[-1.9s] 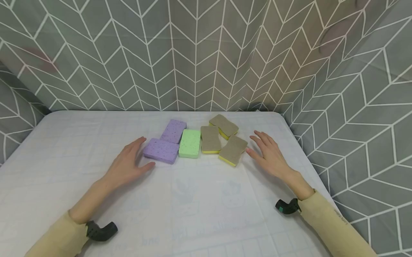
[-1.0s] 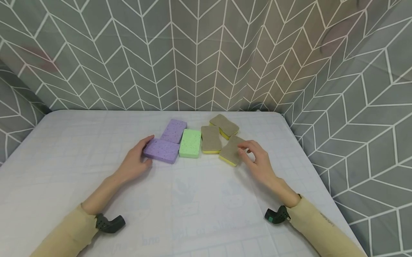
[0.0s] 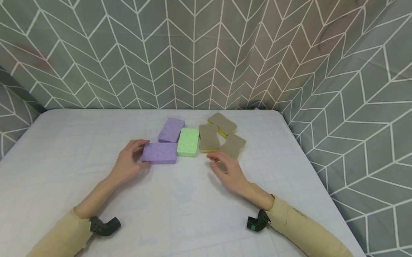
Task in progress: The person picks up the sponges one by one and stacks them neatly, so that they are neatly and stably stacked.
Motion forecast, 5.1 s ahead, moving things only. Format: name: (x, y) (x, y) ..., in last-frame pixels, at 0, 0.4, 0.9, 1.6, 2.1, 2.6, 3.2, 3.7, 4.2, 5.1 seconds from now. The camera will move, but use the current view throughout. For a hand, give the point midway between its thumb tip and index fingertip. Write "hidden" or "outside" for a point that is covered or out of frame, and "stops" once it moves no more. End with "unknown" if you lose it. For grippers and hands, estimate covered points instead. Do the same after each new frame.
purple sponge: (159, 153) (159, 152) (160, 150) (184, 163) (189, 167) (191, 170) stops
left hand: (146, 153) (145, 152) (146, 152) (169, 166) (175, 170) (175, 173) stops
right hand: (207, 161) (207, 161) (207, 162) (203, 166) (203, 168) (204, 169) (203, 171) (203, 169) (202, 166) (197, 162)

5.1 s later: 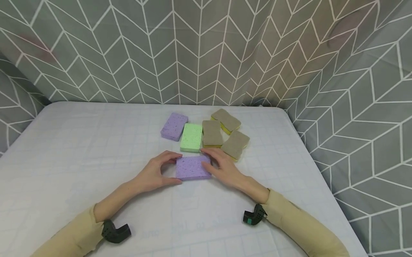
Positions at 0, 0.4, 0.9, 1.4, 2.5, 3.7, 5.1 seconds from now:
yellow sponge with brown scouring pad: (235, 145) (235, 145) (240, 145) (250, 143) (250, 146) (251, 145) (233, 149)
right hand: (201, 158) (202, 153) (210, 153) (231, 156) (252, 151) (253, 150) (240, 156)

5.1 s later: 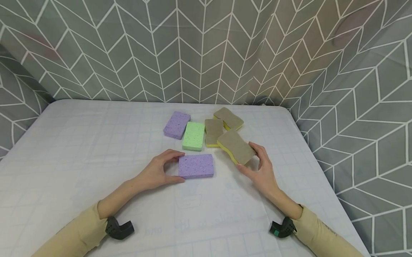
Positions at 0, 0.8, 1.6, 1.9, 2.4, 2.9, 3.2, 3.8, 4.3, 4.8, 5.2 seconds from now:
yellow sponge with brown scouring pad: (236, 148) (225, 152) (212, 161) (210, 163) (203, 162) (199, 162) stops
right hand: (243, 155) (237, 159) (225, 166) (220, 166) (213, 163) (209, 161) (208, 161) (209, 159) (209, 160) (211, 155) (214, 149)

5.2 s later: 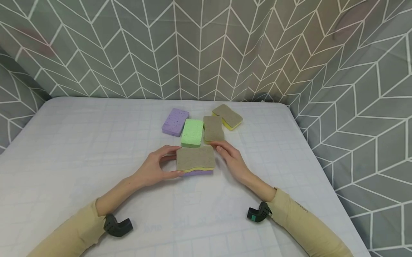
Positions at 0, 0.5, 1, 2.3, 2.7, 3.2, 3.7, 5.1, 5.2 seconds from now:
yellow sponge with brown scouring pad: (214, 129) (214, 129) (216, 129) (217, 129) (218, 128) (218, 128) (216, 127) (200, 143) (199, 145)
right hand: (212, 146) (212, 145) (221, 142) (218, 136) (220, 135) (222, 133) (222, 132) (211, 143) (210, 145)

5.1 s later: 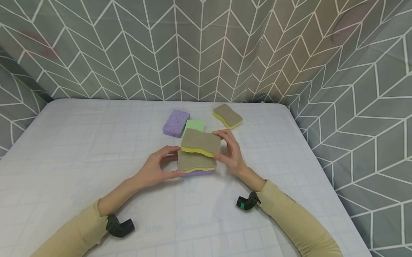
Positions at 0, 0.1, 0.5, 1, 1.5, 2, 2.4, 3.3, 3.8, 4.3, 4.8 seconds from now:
yellow sponge with brown scouring pad: (201, 143) (200, 146) (197, 152) stops
right hand: (212, 143) (211, 145) (208, 150) (207, 152) (207, 153) (206, 153) (207, 153) (207, 151) (212, 143) (214, 136) (230, 124)

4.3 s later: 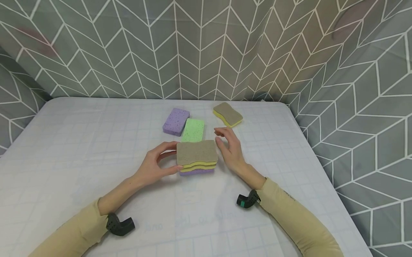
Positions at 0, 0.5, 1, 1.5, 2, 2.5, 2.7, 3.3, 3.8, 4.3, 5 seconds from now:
yellow sponge with brown scouring pad: (228, 114) (228, 114) (228, 114) (228, 114) (229, 114) (229, 114) (228, 115) (228, 114) (224, 114) (216, 118) (209, 129)
right hand: (215, 134) (230, 123) (236, 118) (235, 119) (234, 120) (234, 120) (234, 120) (235, 119) (232, 120) (226, 124) (220, 135)

